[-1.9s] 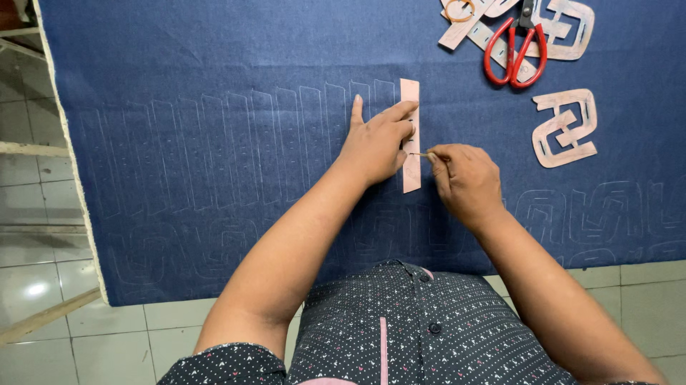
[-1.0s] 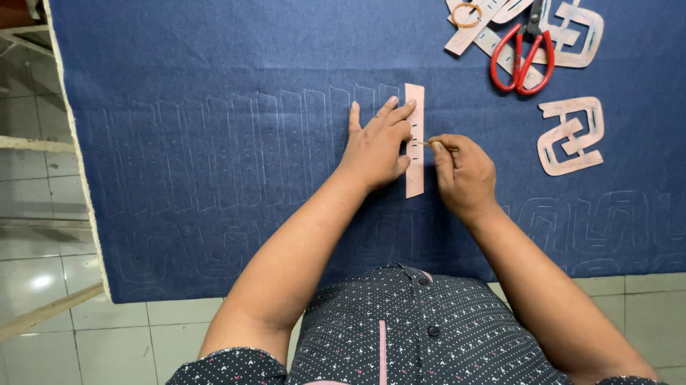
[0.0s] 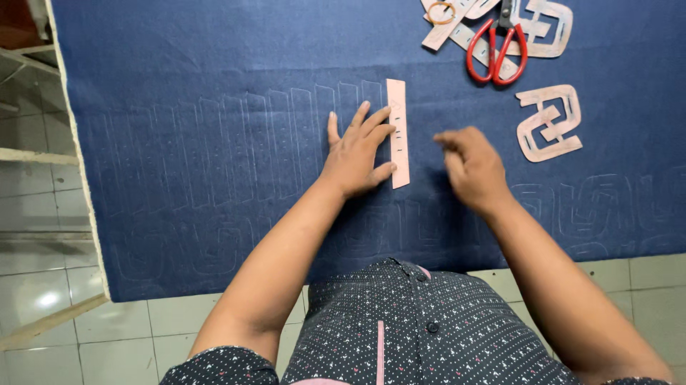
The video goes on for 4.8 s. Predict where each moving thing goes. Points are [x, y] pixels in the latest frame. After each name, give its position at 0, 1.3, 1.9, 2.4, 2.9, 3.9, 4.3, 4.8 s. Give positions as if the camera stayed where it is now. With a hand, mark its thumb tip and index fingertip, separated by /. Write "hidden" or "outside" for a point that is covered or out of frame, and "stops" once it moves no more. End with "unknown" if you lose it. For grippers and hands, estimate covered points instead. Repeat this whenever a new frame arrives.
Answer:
pink slotted strip template: [399, 134] [419, 131] [421, 131] [424, 125] [423, 131] stops
thin gold marking pen: [439, 140] hidden [425, 112] [422, 74] [434, 94] [426, 194] [428, 136] [431, 151]
left hand: [393, 166]/[393, 130] [416, 179]/[420, 130] [421, 164]/[418, 137] [428, 161]/[426, 147] [421, 159]/[425, 140] [416, 153]/[421, 140] [414, 139]/[419, 137] [414, 154]/[412, 139]
right hand: [444, 151]/[438, 138] [429, 185]/[430, 156] [430, 112]/[430, 106] [425, 75]/[425, 69] [440, 105]/[442, 99] [432, 201]/[431, 194] [431, 144]/[432, 138] [437, 154]/[437, 148]

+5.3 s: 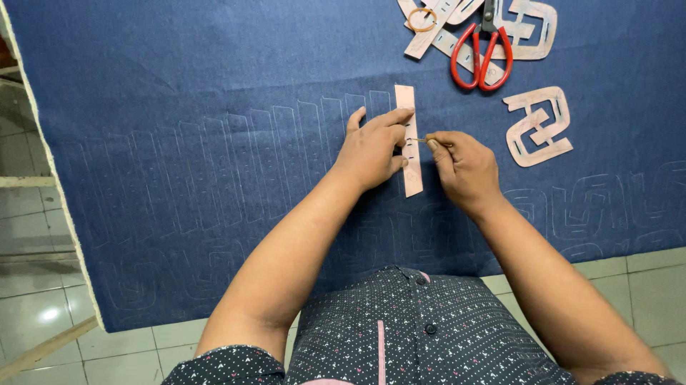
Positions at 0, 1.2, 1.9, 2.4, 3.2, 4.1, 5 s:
pink slotted strip template: [409, 140] [404, 139] [414, 137] [424, 134] [428, 134] [430, 133] [431, 125]
thin gold marking pen: [426, 139] hidden hidden hidden hidden hidden [425, 75]
left hand: [404, 162]/[399, 151] [398, 158]/[402, 136] [409, 165]/[409, 122] [419, 161]/[418, 120] [425, 170]/[424, 123] [427, 185]/[427, 134] [447, 157]/[438, 145]
right hand: [429, 145]/[430, 139] [416, 132]/[416, 125] [463, 176]/[458, 145] [438, 182]/[437, 152] [439, 190]/[441, 153] [450, 172]/[449, 143] [428, 78]/[429, 73]

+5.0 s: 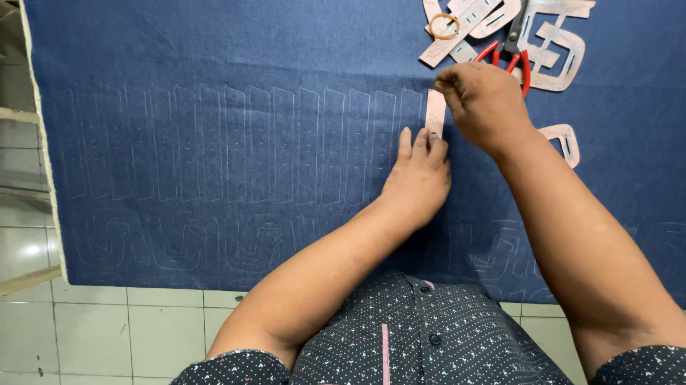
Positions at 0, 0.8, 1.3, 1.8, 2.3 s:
thin gold marking pen: [436, 84] [443, 204] [430, 214] [435, 147] [433, 169]
left hand: [443, 172]/[437, 159] [423, 178]/[431, 159] [418, 192]/[433, 144] [422, 146]/[427, 150] [420, 167]/[423, 150]
right hand: [439, 89]/[441, 84] [449, 212]/[449, 204] [436, 222]/[436, 215] [437, 159]/[440, 153] [438, 178]/[439, 171]

